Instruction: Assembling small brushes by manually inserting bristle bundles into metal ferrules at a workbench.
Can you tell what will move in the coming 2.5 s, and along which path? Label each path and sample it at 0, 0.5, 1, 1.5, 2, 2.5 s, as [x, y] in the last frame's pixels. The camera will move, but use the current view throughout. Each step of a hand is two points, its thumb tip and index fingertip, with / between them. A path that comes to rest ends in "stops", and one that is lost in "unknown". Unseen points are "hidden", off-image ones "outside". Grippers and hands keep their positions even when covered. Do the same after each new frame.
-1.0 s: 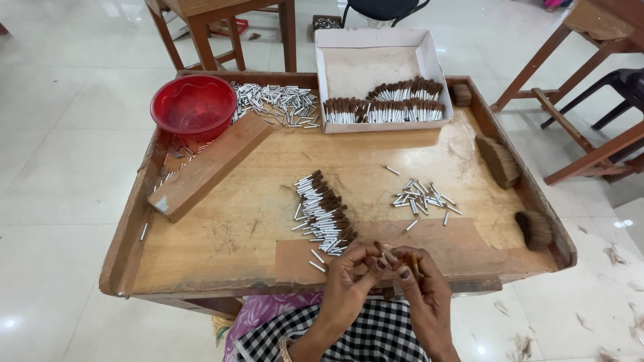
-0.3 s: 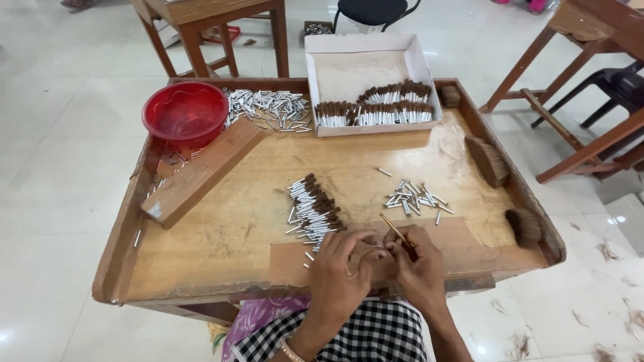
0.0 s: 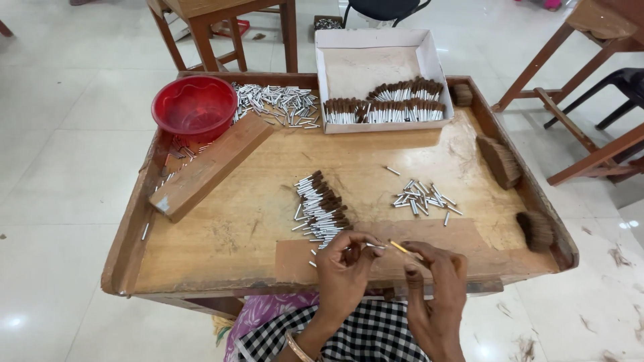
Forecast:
thin yellow-tipped stick tool: [406, 252] [395, 256] [436, 271] [392, 256] [402, 212] [405, 245]
metal ferrule with brown bristles: [374, 246] [368, 245] [389, 263] [368, 244] hidden hidden
left hand: [376, 246]/[376, 242] [373, 247]/[373, 245] [378, 274]/[394, 262] [359, 252]/[368, 244] [387, 246]/[379, 226] [381, 239]/[379, 235]
right hand: [414, 264]/[408, 250] [411, 261]/[403, 254] [400, 260]/[397, 255] [399, 253]/[398, 250] [411, 230]/[408, 224] [424, 256]/[418, 247]

